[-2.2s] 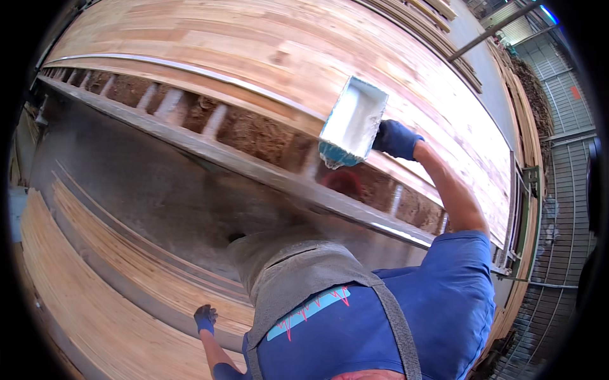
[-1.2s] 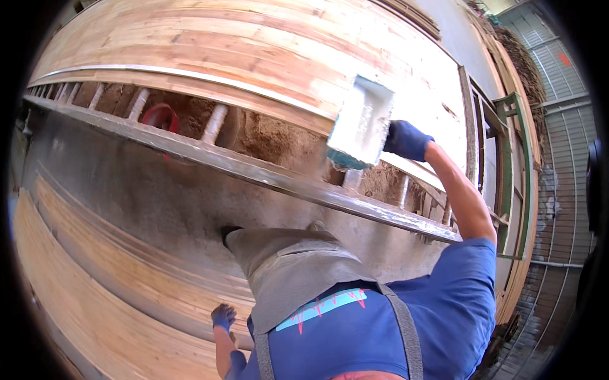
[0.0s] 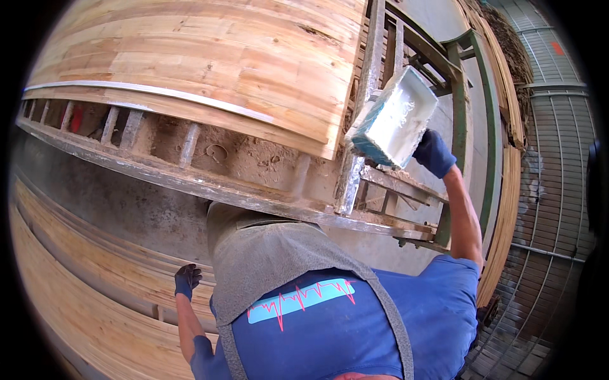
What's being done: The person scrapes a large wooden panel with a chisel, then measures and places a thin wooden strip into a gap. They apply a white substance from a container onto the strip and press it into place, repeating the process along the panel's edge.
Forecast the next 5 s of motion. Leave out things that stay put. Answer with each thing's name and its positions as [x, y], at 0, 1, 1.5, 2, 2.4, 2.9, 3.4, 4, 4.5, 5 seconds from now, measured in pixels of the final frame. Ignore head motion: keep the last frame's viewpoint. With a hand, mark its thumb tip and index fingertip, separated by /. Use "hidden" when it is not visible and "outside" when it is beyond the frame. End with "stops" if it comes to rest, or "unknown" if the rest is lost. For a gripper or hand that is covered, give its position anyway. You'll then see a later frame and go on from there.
teal and white glue applicator box with handle: [394, 119] [348, 113] [157, 54] [60, 71] hidden hidden hidden hidden hidden hidden
left hand: [190, 264]/[194, 264] [206, 277]/[210, 275] [187, 283]/[194, 280] [108, 265]/[110, 264] [101, 262]/[106, 260] [35, 223]/[38, 220] [36, 206]/[38, 206] unknown
right hand: [405, 145]/[406, 139] [368, 132]/[367, 127] [173, 68]/[184, 66] [62, 80]/[71, 76] unknown

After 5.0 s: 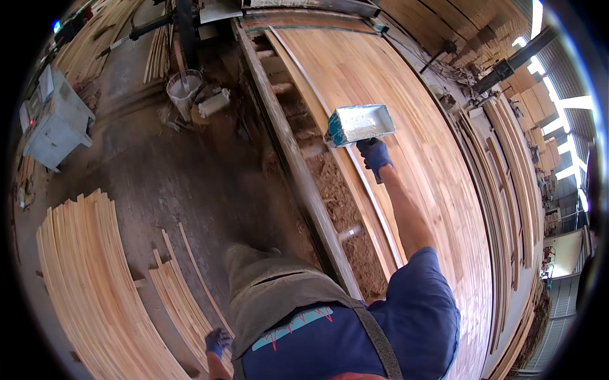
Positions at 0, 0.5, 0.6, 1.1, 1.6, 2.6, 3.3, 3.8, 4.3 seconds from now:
teal and white glue applicator box with handle: [360, 124] [310, 46] [304, 36] [285, 8] [287, 7] [221, 96] [212, 89] stops
long thin wooden strip: [360, 171] [360, 171] [360, 171] [360, 171] [360, 171] [360, 171] [360, 171] [351, 151] [362, 186]
left hand: [219, 326]/[221, 325] [157, 226]/[165, 227] [155, 206]/[160, 207] [165, 195]/[170, 200] [154, 169]/[157, 173] [134, 207]/[137, 217] [154, 142]/[156, 147] [271, 87]/[277, 95] [309, 104]/[316, 110]
right hand: [359, 139]/[362, 148] [310, 56]/[312, 65] [303, 45]/[305, 53] [283, 15]/[286, 21] [288, 18]/[290, 20] [225, 112]/[231, 113] [259, 86]/[269, 78] [353, 149]/[352, 147] [337, 147]/[340, 142]

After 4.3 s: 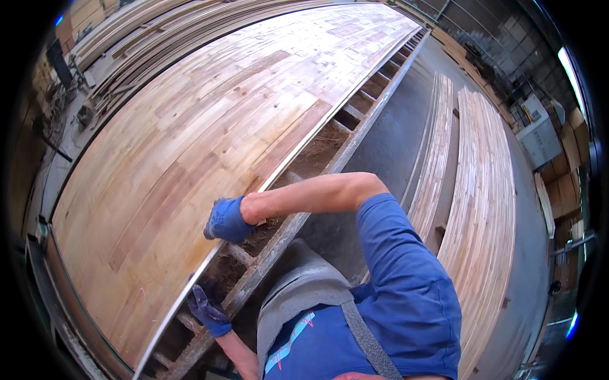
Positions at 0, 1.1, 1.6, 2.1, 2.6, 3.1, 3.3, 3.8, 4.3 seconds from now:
long thin wooden strip: [262, 190] [294, 151] [294, 159] [298, 179] [254, 237] [245, 230] [240, 237] [176, 319] [176, 319]
left hand: [196, 288]/[193, 276] [179, 301]/[177, 284] [194, 296]/[183, 296] [221, 311]/[214, 302] [224, 267]/[230, 261] [218, 258]/[225, 250] [214, 270]/[222, 262] outside/[218, 372] [327, 367]/[324, 361]
right hand: [233, 235]/[223, 235] [345, 101]/[336, 96] [341, 111]/[332, 108] [335, 126]/[330, 127] [346, 113]/[340, 115] [349, 106]/[345, 109] [314, 121]/[309, 116] [191, 329]/[184, 327] outside

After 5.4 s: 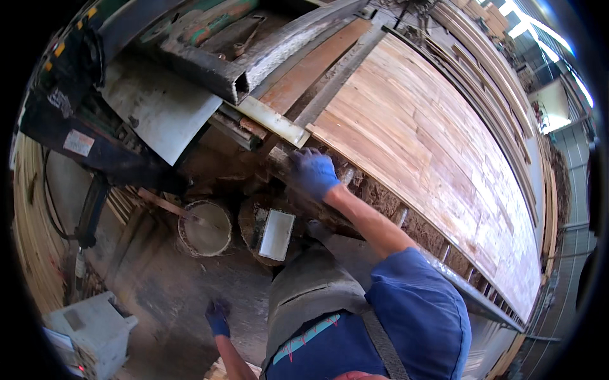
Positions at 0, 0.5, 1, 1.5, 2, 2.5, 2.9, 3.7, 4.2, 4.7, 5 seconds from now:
long thin wooden strip: [400, 199] [408, 208] [441, 239] [440, 241] [403, 217] [399, 218] [398, 219] [404, 227] [420, 223] stops
left hand: [216, 300]/[219, 297] [241, 205]/[244, 196] [303, 154]/[292, 125] [301, 147]/[292, 129] [298, 148]/[290, 123] [300, 149]/[294, 126] [306, 142]/[294, 126] [308, 134]/[300, 126] [270, 122]/[261, 99] [107, 19]/[93, 3] [94, 29]/[84, 26]
right hand: [294, 167]/[299, 164] [414, 213]/[409, 217] [424, 218]/[415, 219] [422, 217]/[413, 217] [428, 224]/[421, 224] [429, 226]/[424, 226] [426, 225]/[421, 225] [425, 222]/[420, 222] [427, 213]/[419, 210] [430, 219]/[421, 216] [432, 245]/[433, 245]

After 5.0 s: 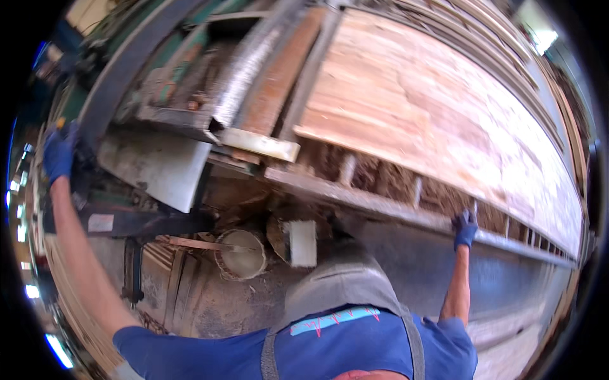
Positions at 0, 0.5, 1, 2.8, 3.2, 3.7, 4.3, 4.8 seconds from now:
left hand: [71, 123]/[61, 123] [106, 143]/[95, 130] [279, 305]/[279, 305] [529, 238]/[531, 230] [548, 248]/[550, 242] [554, 251]/[555, 248] [560, 249]/[560, 248] [562, 254]/[561, 254]
right hand: [462, 211]/[463, 210] [448, 218]/[458, 210] [479, 209]/[482, 209] [524, 278]/[522, 276] [526, 295]/[524, 294] [552, 273]/[551, 272] [567, 255]/[565, 254] [563, 249]/[562, 249]

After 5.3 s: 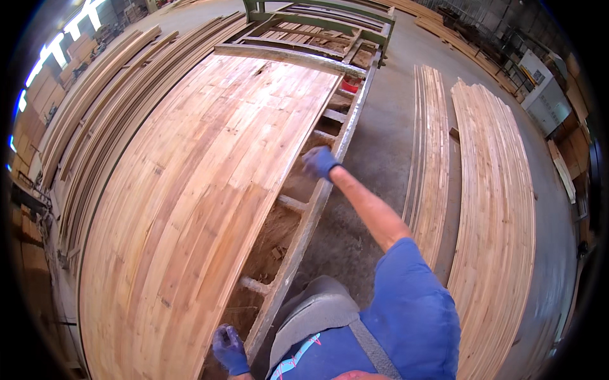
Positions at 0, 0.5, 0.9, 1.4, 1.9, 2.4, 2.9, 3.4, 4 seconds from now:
long thin wooden strip: [264, 223] [269, 215] [271, 218] [277, 209] [243, 238] [168, 322] stops
left hand: [229, 329]/[228, 329] [251, 274]/[249, 277] [276, 230]/[272, 233] [302, 180]/[296, 182] [344, 244]/[337, 250] [348, 341]/[343, 345] outside outside outside
right hand: [303, 159]/[300, 163] [311, 127]/[308, 134] [309, 137]/[309, 140] [323, 122]/[327, 125] [297, 156]/[293, 152] [280, 180]/[276, 170] [227, 315]/[221, 305] [184, 375]/[179, 369] outside

